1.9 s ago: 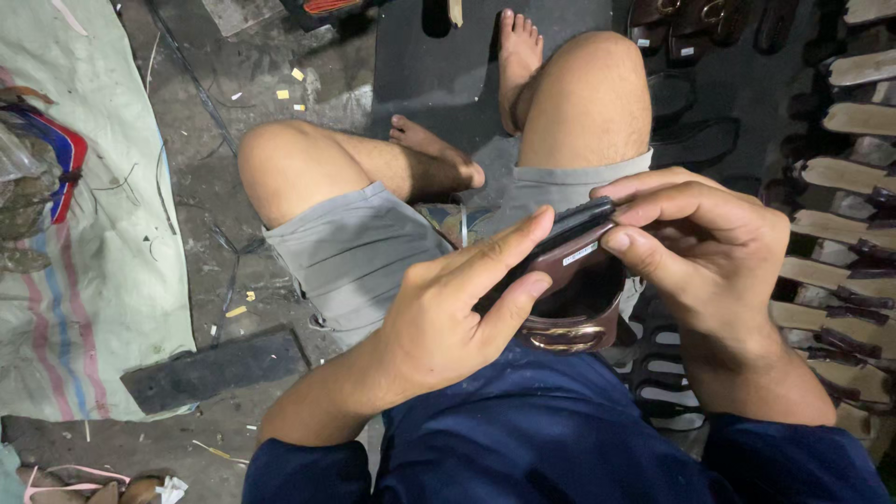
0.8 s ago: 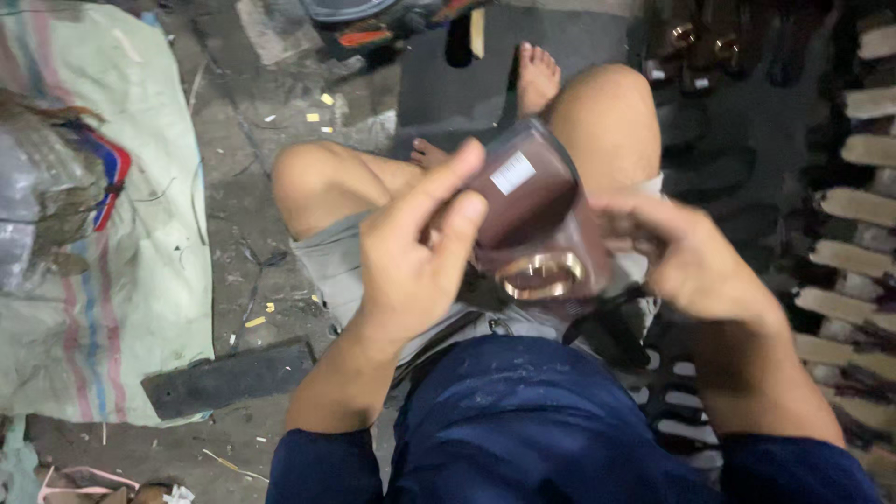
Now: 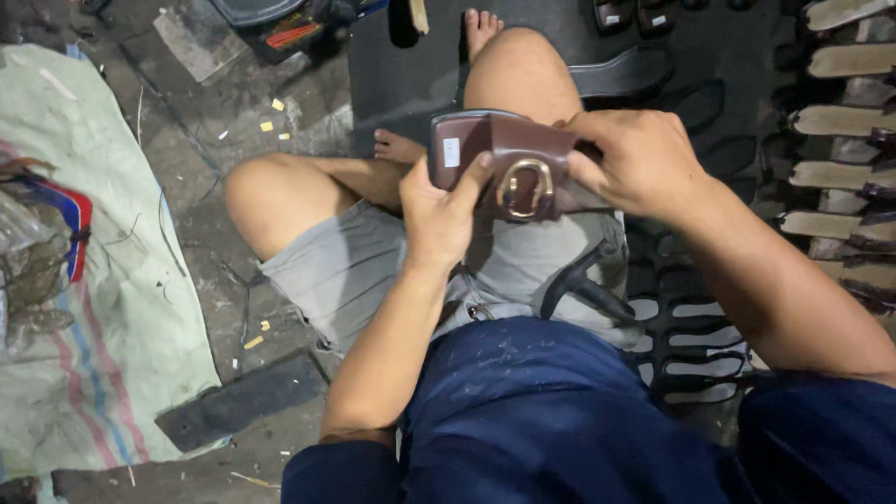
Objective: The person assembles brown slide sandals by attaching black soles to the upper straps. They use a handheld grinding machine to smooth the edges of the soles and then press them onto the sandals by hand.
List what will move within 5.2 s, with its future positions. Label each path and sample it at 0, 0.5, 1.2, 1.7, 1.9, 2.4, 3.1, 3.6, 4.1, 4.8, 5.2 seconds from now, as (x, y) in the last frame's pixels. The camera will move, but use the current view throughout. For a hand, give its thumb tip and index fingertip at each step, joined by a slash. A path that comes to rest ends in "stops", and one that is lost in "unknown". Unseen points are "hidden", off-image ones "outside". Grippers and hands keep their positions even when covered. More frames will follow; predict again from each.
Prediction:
brown slide sandal with gold buckle: (515, 168) (497, 72) (431, 56) (472, 196) (468, 329) (414, 273) (361, 269) (398, 277) (389, 269) (387, 258) (393, 259)
black-handled hammer: (585, 287) (585, 287) (585, 287) (585, 287) (585, 287) (568, 281) (756, 426) (529, 294) (489, 289) (495, 251) (455, 231)
left hand: (488, 159)/(481, 146) (521, 143)/(483, 94) (419, 98)/(400, 74) (488, 306)/(523, 283) (515, 291)/(549, 269) (397, 249)/(358, 176) (303, 231)/(258, 183) (344, 231)/(324, 172) (357, 235)/(335, 179) (327, 231)/(323, 179) (320, 221)/(342, 180)
right hand: (554, 158)/(557, 134) (550, 128)/(560, 93) (478, 190)/(487, 173) (587, 290)/(569, 234) (581, 311)/(556, 255) (570, 305)/(541, 245) outside (479, 293)/(473, 279) (437, 290)/(433, 281) (449, 267)/(444, 257) (395, 244)/(387, 229)

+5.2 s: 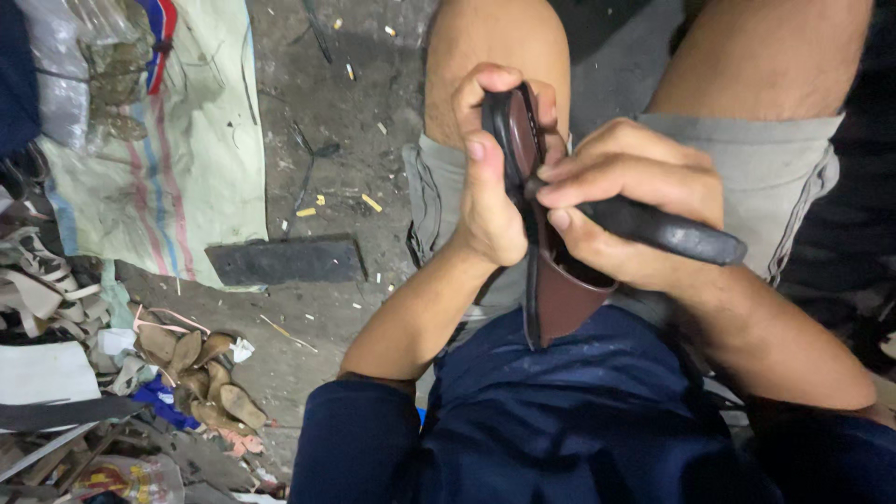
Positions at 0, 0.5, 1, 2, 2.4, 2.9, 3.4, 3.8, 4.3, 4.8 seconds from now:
brown slide sandal with gold buckle: (539, 224) (556, 200) (647, 273) (624, 191) (555, 163) (523, 132) (525, 81) (513, 73) (534, 122) (537, 215)
black-handled hammer: (637, 221) (759, 232) (771, 413) (734, 364) (685, 358) (637, 308) (635, 235) (644, 152) (679, 226) (694, 275)
left hand: (474, 149)/(508, 90) (444, 87)/(559, 81) (607, 235)/(642, 246) (596, 257)/(602, 180) (516, 216)/(530, 123) (476, 236)/(491, 113) (508, 213)/(483, 93) (546, 218)/(490, 117) (553, 208)/(506, 126) (521, 292)/(466, 148)
right hand: (552, 208)/(552, 188) (642, 217)/(643, 191) (661, 337)/(672, 343) (652, 344)/(655, 337) (621, 333)/(624, 329) (574, 274)/(579, 267) (572, 217)/(570, 198) (579, 179)/(572, 160) (625, 244)/(616, 230) (681, 314)/(615, 275)

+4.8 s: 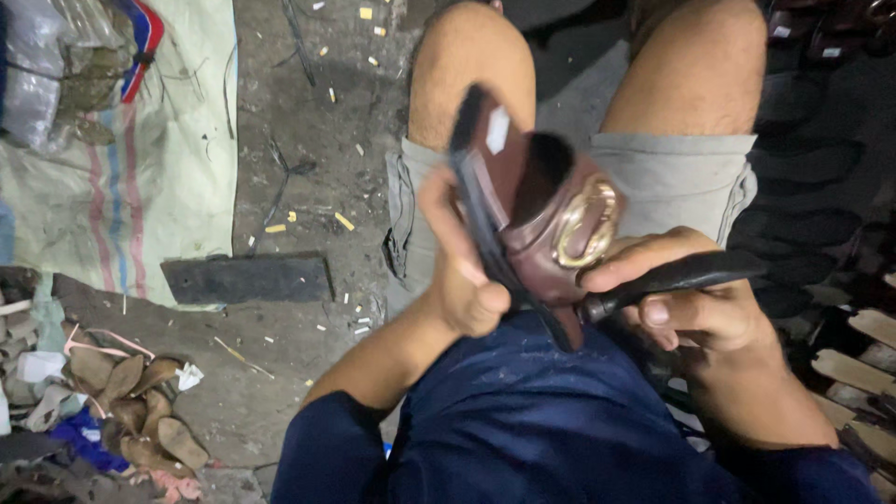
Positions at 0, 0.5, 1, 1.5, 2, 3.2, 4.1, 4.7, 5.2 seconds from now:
brown slide sandal with gold buckle: (532, 217) (535, 221) (533, 218) (538, 219) (542, 218) (532, 208) (539, 182) (544, 193) (540, 196)
black-handled hammer: (669, 277) (636, 315) (623, 315) (635, 306) (636, 317) (650, 293) (630, 264) (668, 240) (648, 227)
left hand: (518, 288)/(465, 155) (517, 195)/(475, 115) (512, 194)/(474, 130) (514, 194)/(475, 133) (515, 189)/(481, 134) (505, 178)/(490, 130) (491, 125)/(527, 136) (500, 105)/(525, 155) (510, 112)/(539, 159)
right hand: (660, 313)/(599, 279) (579, 312)/(577, 292) (560, 308)/(570, 288) (574, 308)/(583, 290) (572, 301)/(587, 287) (588, 275)/(605, 261) (564, 228)/(573, 224) (590, 236)/(601, 211) (563, 235)/(574, 213)

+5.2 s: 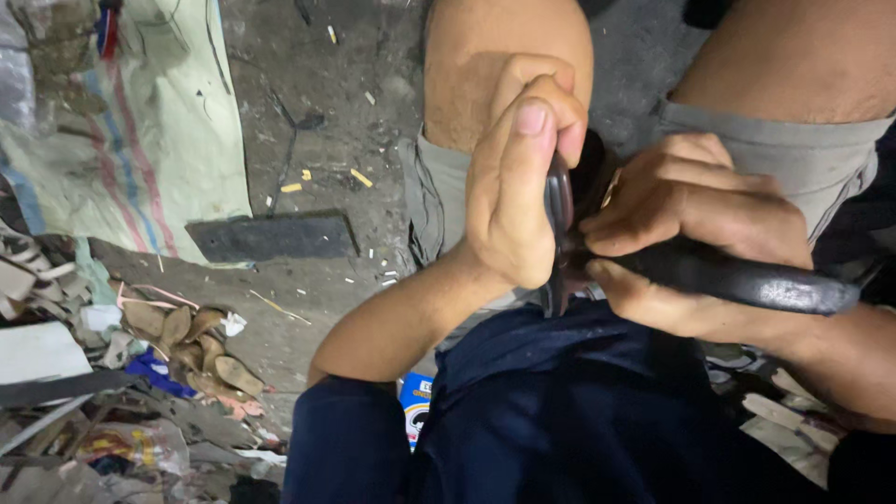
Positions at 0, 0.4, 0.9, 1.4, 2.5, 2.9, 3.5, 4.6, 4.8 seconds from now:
brown slide sandal with gold buckle: (563, 224) (568, 229) (559, 238) (613, 265) (718, 290) (630, 236) (616, 224) (559, 186) (552, 249)
black-handled hammer: (707, 272) (743, 239) (684, 217) (822, 345) (740, 417) (693, 376) (708, 355) (693, 349) (672, 364)
left hand: (523, 118)/(564, 166) (510, 116)/(550, 168) (508, 116)/(544, 160) (575, 191)/(689, 158) (659, 497)/(681, 283) (617, 243)/(612, 170) (608, 256)/(578, 139) (581, 278)/(513, 170) (561, 315)/(504, 179)
right hand: (592, 268)/(608, 245) (633, 234)/(652, 207) (580, 221)/(597, 197) (707, 397)/(753, 382) (688, 435)/(707, 419) (643, 375)/(657, 360) (649, 371)/(666, 352) (628, 353)/(644, 332) (605, 371)/(611, 352)

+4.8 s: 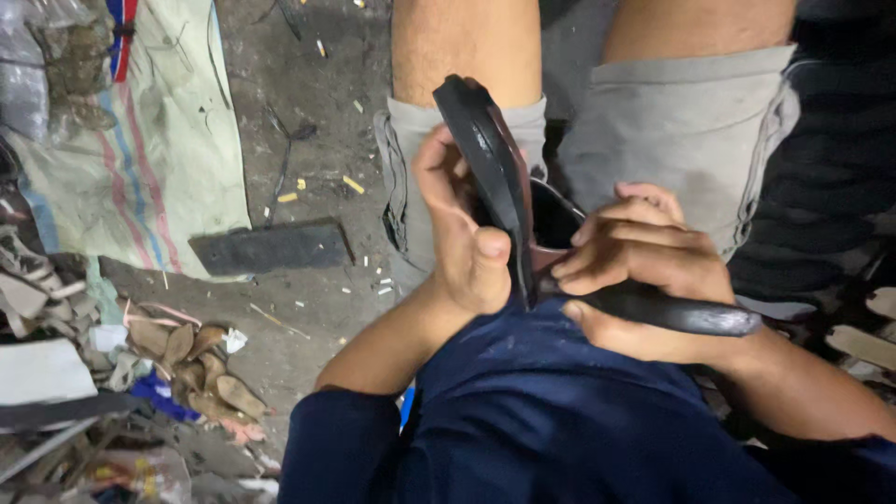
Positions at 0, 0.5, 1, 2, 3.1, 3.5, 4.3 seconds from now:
brown slide sandal with gold buckle: (511, 189) (509, 167) (511, 161) (706, 140) outside outside outside
black-handled hammer: (647, 307) (626, 278) (632, 249) (697, 219) stops
left hand: (508, 235)/(454, 117) (496, 197)/(470, 95) (484, 183)/(486, 84) (608, 123)/(635, 85) outside outside outside
right hand: (569, 305)/(571, 281) (554, 267)/(562, 246) (556, 256)/(564, 238) (819, 182)/(846, 140) outside outside outside

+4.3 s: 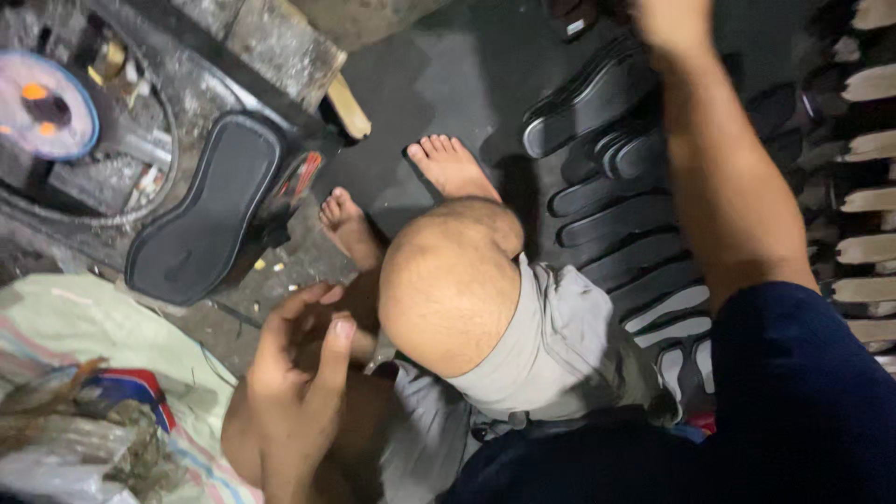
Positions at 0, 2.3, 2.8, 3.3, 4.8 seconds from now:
black rubber sole: (582, 102) (582, 102) (582, 102) (536, 125) outside
left hand: (345, 327)/(322, 293) (337, 321)/(309, 286) (348, 338)/(315, 300) (303, 358)/(251, 330) outside

